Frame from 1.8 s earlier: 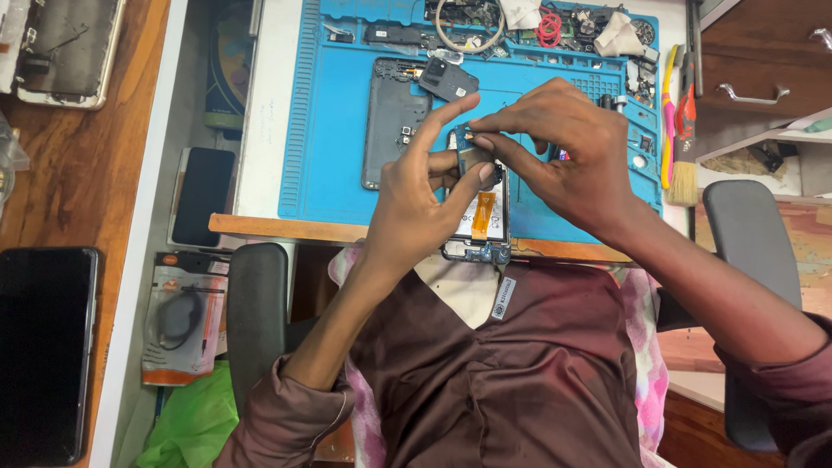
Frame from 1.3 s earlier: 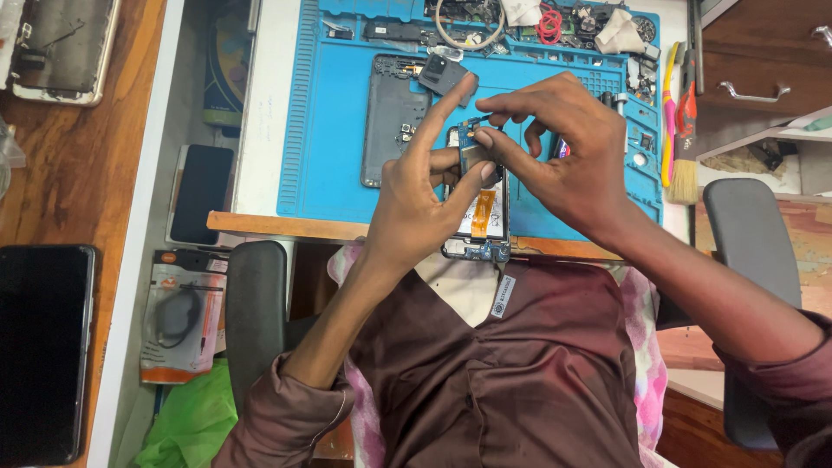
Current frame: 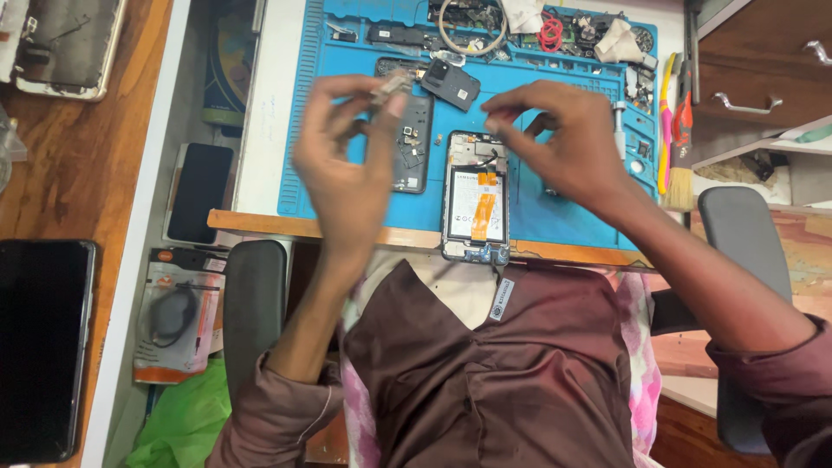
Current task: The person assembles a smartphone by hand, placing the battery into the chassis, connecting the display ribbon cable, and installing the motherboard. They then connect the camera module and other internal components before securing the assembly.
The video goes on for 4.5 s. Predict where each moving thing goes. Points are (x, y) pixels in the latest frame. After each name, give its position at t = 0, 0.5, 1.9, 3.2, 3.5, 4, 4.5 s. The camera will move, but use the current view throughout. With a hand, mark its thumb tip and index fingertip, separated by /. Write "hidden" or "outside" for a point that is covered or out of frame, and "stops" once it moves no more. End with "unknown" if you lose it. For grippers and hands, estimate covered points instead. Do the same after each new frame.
blue phone motherboard: (389, 88) (437, 118) (432, 131) (441, 126) (445, 128) (450, 131) (451, 131)
tiny camera module: (493, 126) hidden (471, 107) (479, 86) (473, 110) hidden hidden
left hand: (398, 101)/(381, 92) (426, 129)/(431, 130) (452, 166)/(457, 150) (458, 161)/(461, 141) (461, 167)/(467, 149) stops
right hand: (486, 119)/(480, 100) (451, 148)/(435, 110) (490, 105)/(472, 111) (498, 95)/(488, 87) (486, 121)/(493, 113) (491, 122)/(485, 95) (487, 122)/(477, 106)

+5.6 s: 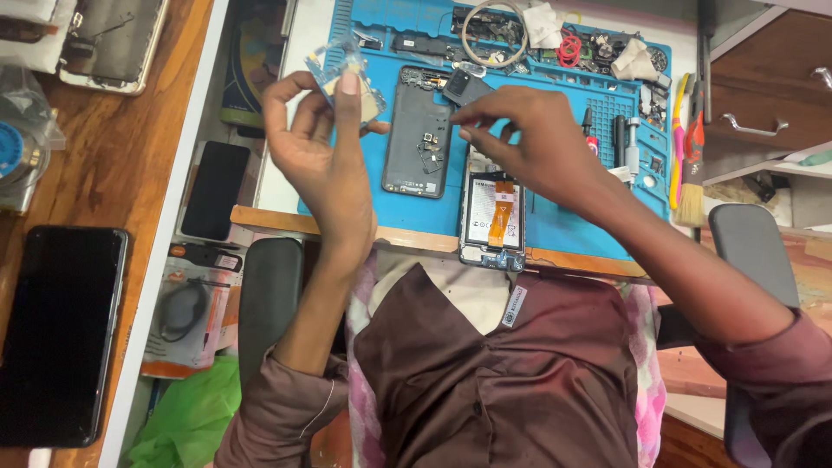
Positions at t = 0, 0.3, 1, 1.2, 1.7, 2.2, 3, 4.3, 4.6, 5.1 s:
blue phone motherboard: (346, 81) (377, 90) (423, 109) (419, 109) (423, 113) (410, 114) (397, 119) (427, 124) (433, 130) (434, 131)
small black camera module: (430, 139) (425, 138) (473, 85) (452, 112) (446, 119) (431, 112) (442, 118) (452, 93) (446, 107) (445, 110)
left hand: (349, 81)/(321, 75) (380, 90)/(354, 81) (425, 110)/(404, 96) (421, 110)/(396, 95) (434, 120)/(436, 105) (425, 113)/(422, 115) (426, 118)/(418, 111) (436, 134)/(415, 74) (439, 136)/(431, 101) (442, 130)/(437, 110)
right hand: (463, 132)/(451, 116) (432, 135)/(397, 120) (471, 84)/(464, 69) (446, 115)/(441, 98) (434, 116)/(429, 97) (430, 117)/(425, 101) (435, 111)/(429, 95) (458, 95)/(449, 77) (458, 112)/(445, 90) (459, 112)/(444, 96)

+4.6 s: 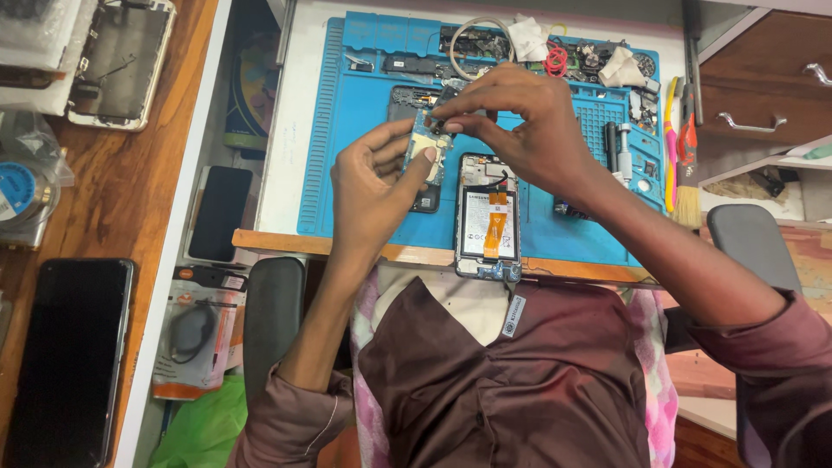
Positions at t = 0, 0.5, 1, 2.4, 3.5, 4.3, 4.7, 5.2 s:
right hand: (450, 127)/(435, 108) (451, 128)/(435, 113) (447, 134)/(432, 118) (441, 131)/(440, 95) (440, 144)/(421, 76) (440, 155)/(413, 104) (444, 145)/(428, 77) (450, 137)/(444, 66)

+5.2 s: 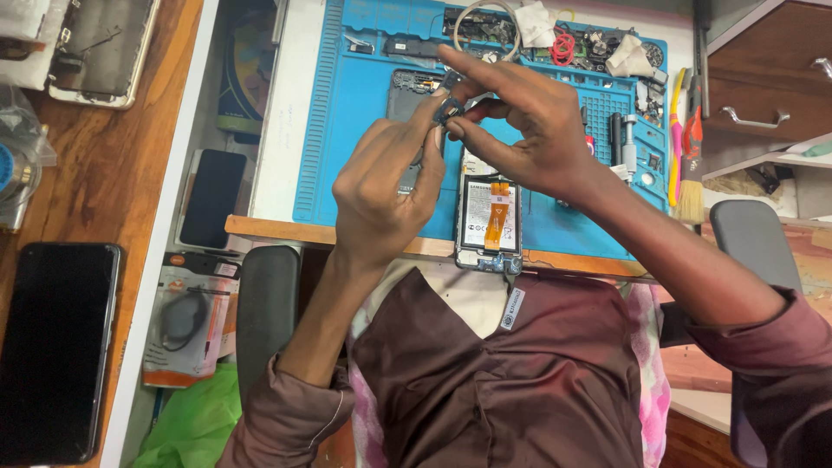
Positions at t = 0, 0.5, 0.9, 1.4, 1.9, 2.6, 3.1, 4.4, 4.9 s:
blue phone motherboard: (439, 124) (442, 125) (442, 131) (434, 133) (415, 134) (384, 125) (389, 125) (422, 117) (422, 120)
small camera module with flex connector: hidden hidden hidden hidden hidden (427, 147) (434, 136) (439, 101) (438, 105)
left hand: (437, 133)/(438, 94) (440, 134)/(441, 93) (442, 139)/(445, 96) (435, 137)/(435, 99) (431, 125)/(422, 101) (393, 102)/(381, 95) (388, 103)/(392, 96) (429, 126)/(405, 88) (436, 129)/(411, 91)
right hand: (452, 124)/(448, 48) (457, 129)/(448, 51) (455, 140)/(437, 59) (453, 137)/(437, 47) (445, 123)/(430, 50) (422, 151)/(418, 133) (426, 138)/(429, 125) (448, 107)/(439, 92) (446, 110)/(441, 97)

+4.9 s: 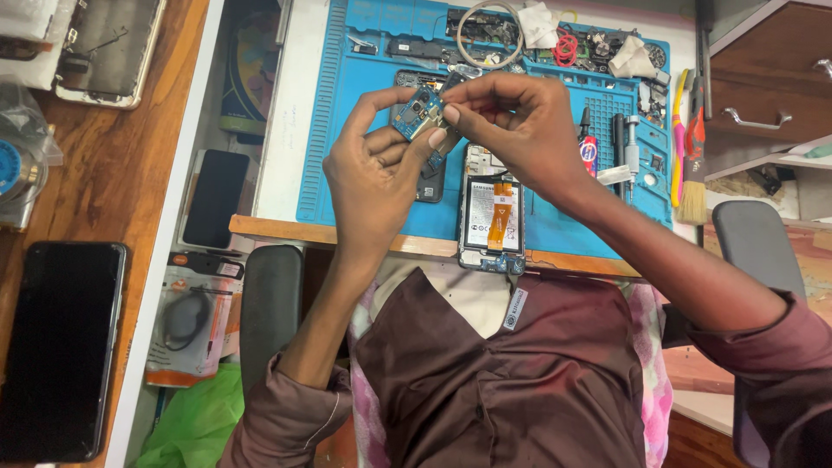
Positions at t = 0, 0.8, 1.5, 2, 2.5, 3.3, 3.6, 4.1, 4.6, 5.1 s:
blue phone motherboard: (425, 121) (432, 120) (426, 118) (429, 120) (413, 108) (411, 139) (434, 150) (431, 145) stops
small camera module with flex connector: (441, 105) (450, 109) (445, 108) (453, 116) (442, 112) (451, 109) (451, 107) (450, 116) (455, 124) hidden
left hand: (439, 130)/(414, 92) (446, 130)/(430, 92) (440, 128)/(422, 90) (442, 130)/(428, 94) (422, 123)/(402, 81) (402, 119)/(389, 65) (437, 144)/(429, 115) (432, 139)/(431, 105) (443, 141)/(439, 109) (442, 136)/(435, 107)
right hand: (449, 110)/(444, 98) (450, 114)/(442, 82) (447, 114)/(440, 90) (445, 121)/(450, 102) (438, 117)/(425, 85) (454, 111)/(455, 103) (462, 109)/(455, 93) (462, 122)/(455, 109) (465, 133)/(457, 97) (455, 134)/(448, 102)

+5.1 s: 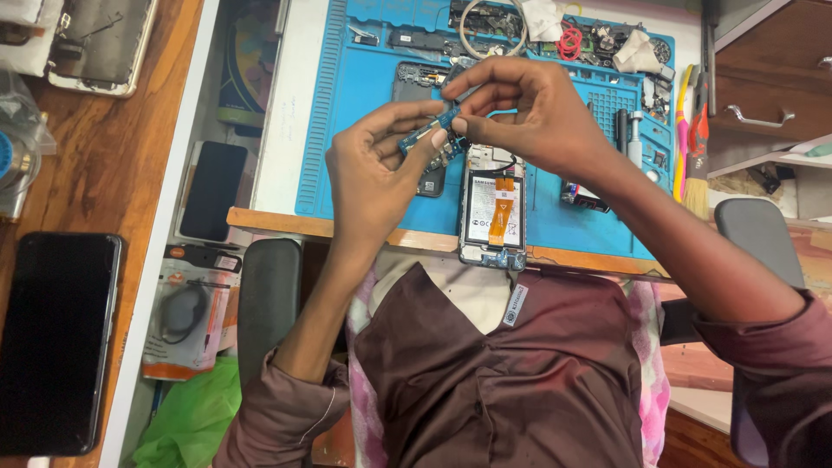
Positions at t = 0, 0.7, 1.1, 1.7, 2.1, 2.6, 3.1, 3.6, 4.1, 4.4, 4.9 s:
left hand: (443, 130)/(437, 100) (439, 131)/(433, 108) (432, 132)/(427, 107) (438, 132)/(427, 105) (442, 129)/(432, 85) (430, 138)/(429, 103) (424, 128)/(422, 98) (432, 130)/(432, 106) (439, 130)/(431, 106) (428, 124)/(414, 91) (429, 131)/(422, 109)
right hand: (457, 128)/(449, 96) (455, 128)/(445, 90) (446, 133)/(438, 93) (444, 134)/(436, 86) (454, 122)/(440, 71) (449, 137)/(434, 70) (451, 126)/(451, 49) (450, 129)/(449, 52) (446, 127)/(445, 43) (445, 128)/(440, 50) (440, 134)/(430, 62)

